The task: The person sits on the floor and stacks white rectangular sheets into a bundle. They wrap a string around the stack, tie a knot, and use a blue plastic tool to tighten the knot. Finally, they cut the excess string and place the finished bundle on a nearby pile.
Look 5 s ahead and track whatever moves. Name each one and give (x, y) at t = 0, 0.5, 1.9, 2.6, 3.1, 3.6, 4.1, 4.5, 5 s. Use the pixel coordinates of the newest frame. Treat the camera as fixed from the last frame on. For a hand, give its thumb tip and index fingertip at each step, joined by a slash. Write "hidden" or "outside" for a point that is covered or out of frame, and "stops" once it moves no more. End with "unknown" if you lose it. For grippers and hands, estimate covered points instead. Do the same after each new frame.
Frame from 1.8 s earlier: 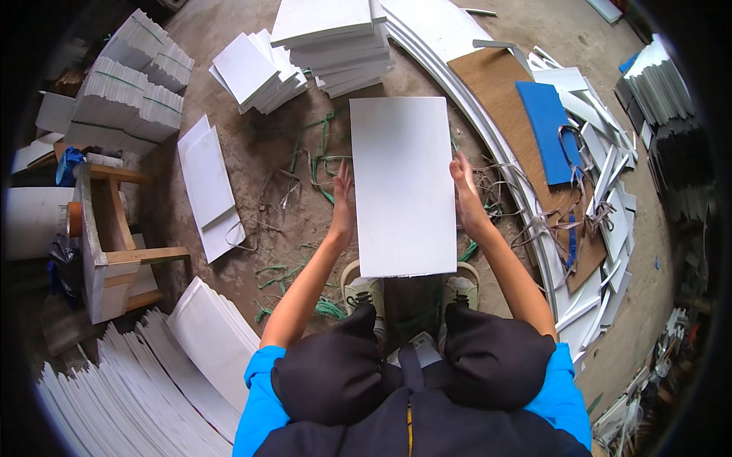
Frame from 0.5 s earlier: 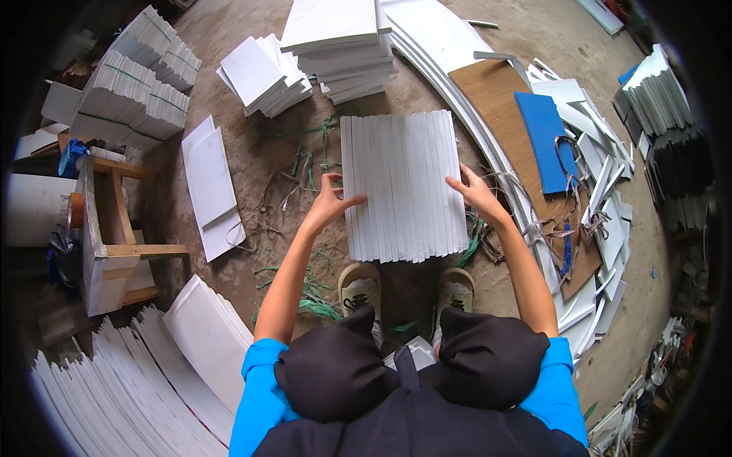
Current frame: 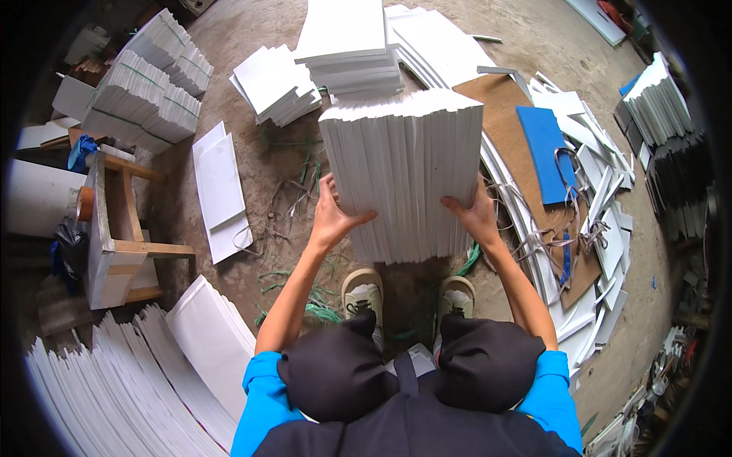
stack of white sheets: (405, 177) (408, 182) (405, 191) stops
left hand: (376, 215)/(340, 176) (378, 240)/(365, 216) (368, 211)/(369, 201) (370, 166)/(353, 145) (355, 181)/(352, 166) (359, 216)/(358, 205) (358, 210)/(351, 209) (348, 203)/(339, 205) (351, 201)/(342, 207)
right hand: (444, 201)/(466, 169) (444, 233)/(455, 216) (411, 212)/(397, 180) (433, 172)/(445, 148) (461, 168)/(462, 157) (446, 206)/(444, 184) (449, 206)/(453, 197) (462, 210)/(464, 199) (439, 219)/(445, 198)

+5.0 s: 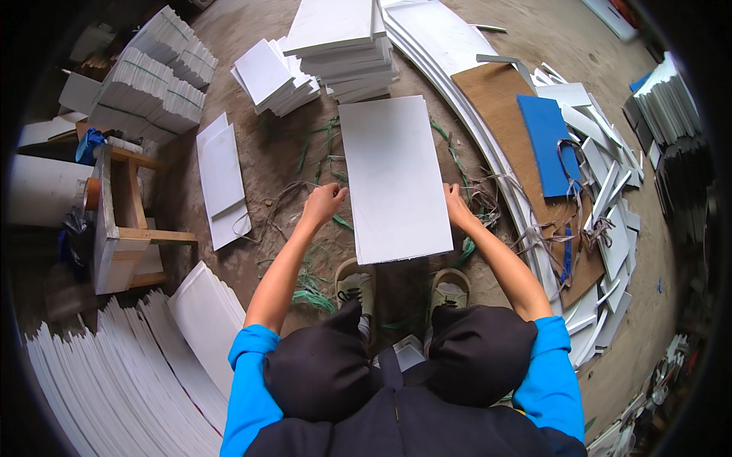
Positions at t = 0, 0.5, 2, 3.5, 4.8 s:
grey-brown tying string: (467, 197) (463, 188) (404, 198) (410, 173) (406, 154)
left hand: (346, 189)/(337, 195) (324, 169)/(319, 176) (406, 166)/(400, 149) (392, 143)/(381, 141) (392, 145)/(381, 143)
right hand: (437, 209)/(443, 188) (459, 170)/(472, 179) (415, 173)/(412, 158) (466, 132)/(469, 93) (440, 150)/(433, 116)

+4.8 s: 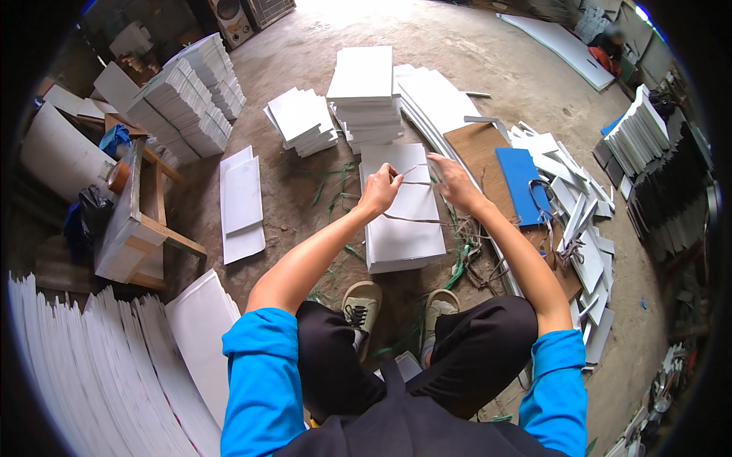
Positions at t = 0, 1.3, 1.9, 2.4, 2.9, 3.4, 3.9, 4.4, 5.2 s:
stack of white sheets: (401, 207) (401, 207) (401, 207) (391, 206) (391, 204) (395, 203) (386, 200) stops
grey-brown tying string: (412, 185) (400, 195) (401, 195) (393, 198) (401, 192) (407, 214) (383, 203) (388, 210) (388, 210)
left hand: (402, 176)/(393, 176) (402, 251)/(398, 250) (398, 275)/(406, 279) (381, 272)/(376, 270) (346, 250)/(343, 244) (367, 244)/(376, 242) (332, 203)/(341, 201) (331, 237)/(336, 237) (329, 225)/(332, 223)
right hand: (437, 183)/(433, 156) (400, 155)/(401, 148) (398, 152)/(400, 146) (393, 154)/(396, 145) (432, 160)/(440, 156) (455, 157)/(443, 168) (457, 187)/(446, 191) (451, 209)/(447, 208) (446, 212)/(440, 215)

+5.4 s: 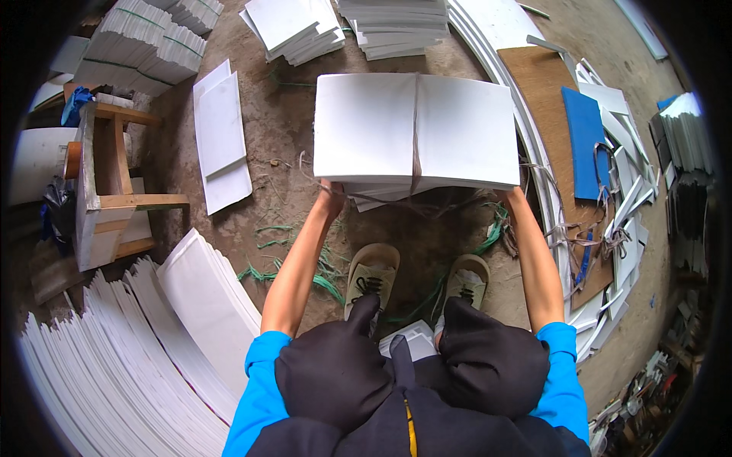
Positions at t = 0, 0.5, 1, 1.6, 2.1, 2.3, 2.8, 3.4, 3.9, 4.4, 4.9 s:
stack of white sheets: (415, 135) (414, 149) (416, 155) (415, 160) (415, 157) (411, 148) (416, 149) stops
grey-brown tying string: (416, 139) (415, 149) (417, 155) (415, 160) (413, 157) (408, 150) (414, 159) (399, 202) (405, 170) (409, 171) (439, 166)
left hand: (337, 164)/(342, 156) (344, 174)/(352, 167) (317, 158)/(338, 151) (338, 189)/(344, 178) (351, 184)/(353, 171) (346, 169)/(348, 157) (323, 177)/(321, 164) (337, 158)/(354, 145) (370, 120)/(374, 120) (396, 177)/(399, 152) (439, 164)/(417, 140)
right hand: (496, 146)/(485, 143) (498, 134)/(485, 132) (519, 136)/(485, 134) (513, 122)/(480, 122) (503, 142)/(478, 143) (496, 144)/(472, 148) (537, 142)/(529, 134) (420, 210)/(429, 194) (427, 175)/(440, 156) (417, 196)/(425, 170) (451, 157)/(453, 138)

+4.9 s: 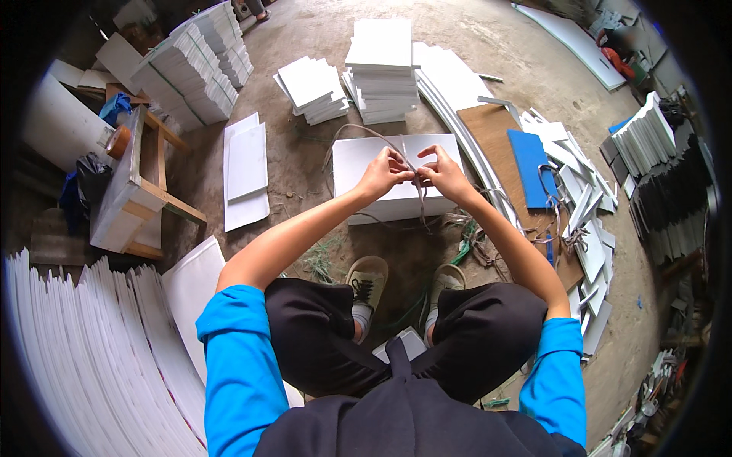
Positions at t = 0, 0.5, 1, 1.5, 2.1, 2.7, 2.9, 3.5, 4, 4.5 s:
grey-brown tying string: (413, 175) (415, 162) (407, 160) (418, 153) (401, 161) (397, 183) (393, 174) (404, 177) (390, 176) (402, 163)
left hand: (413, 171)/(399, 161) (402, 152)/(394, 151) (388, 145)/(375, 133) (393, 148)/(384, 151) (321, 139)/(318, 148) (392, 177)/(383, 170) (388, 174)/(382, 172) (400, 177)/(402, 176) (378, 160)/(386, 168) (387, 158)/(391, 168)
right hand: (420, 167)/(421, 157) (423, 150)/(423, 141) (411, 160)/(412, 158) (443, 155)/(441, 166) (442, 169)/(446, 176) (410, 195)/(418, 190) (403, 185)/(406, 187) (410, 189)/(409, 190) (400, 198)/(402, 197) (408, 174)/(403, 175)

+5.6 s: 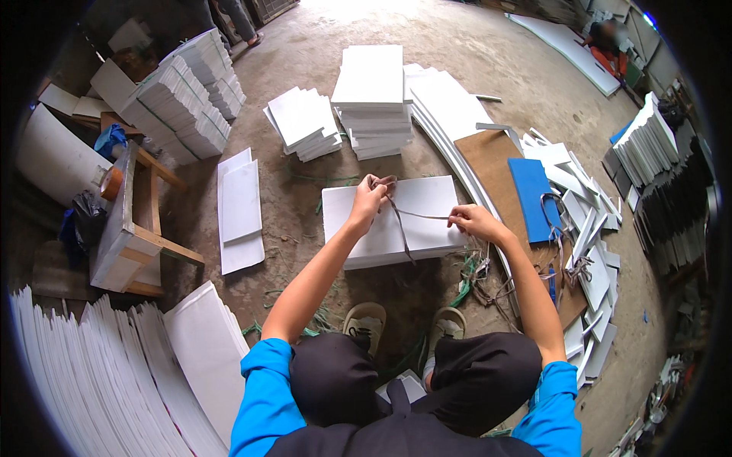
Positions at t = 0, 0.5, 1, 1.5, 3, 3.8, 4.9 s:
left hand: (385, 185)/(381, 186) (351, 198)/(332, 214) (340, 209)/(325, 214) (338, 205)/(331, 215) (331, 211)/(317, 215) (316, 234)/(319, 243) (328, 254)/(330, 254)
right hand: (452, 219)/(454, 224) (461, 208)/(468, 210) (459, 206)/(462, 204) (464, 193)/(462, 192) (468, 197)/(474, 200) (466, 220)/(463, 226) (450, 238)/(446, 242)

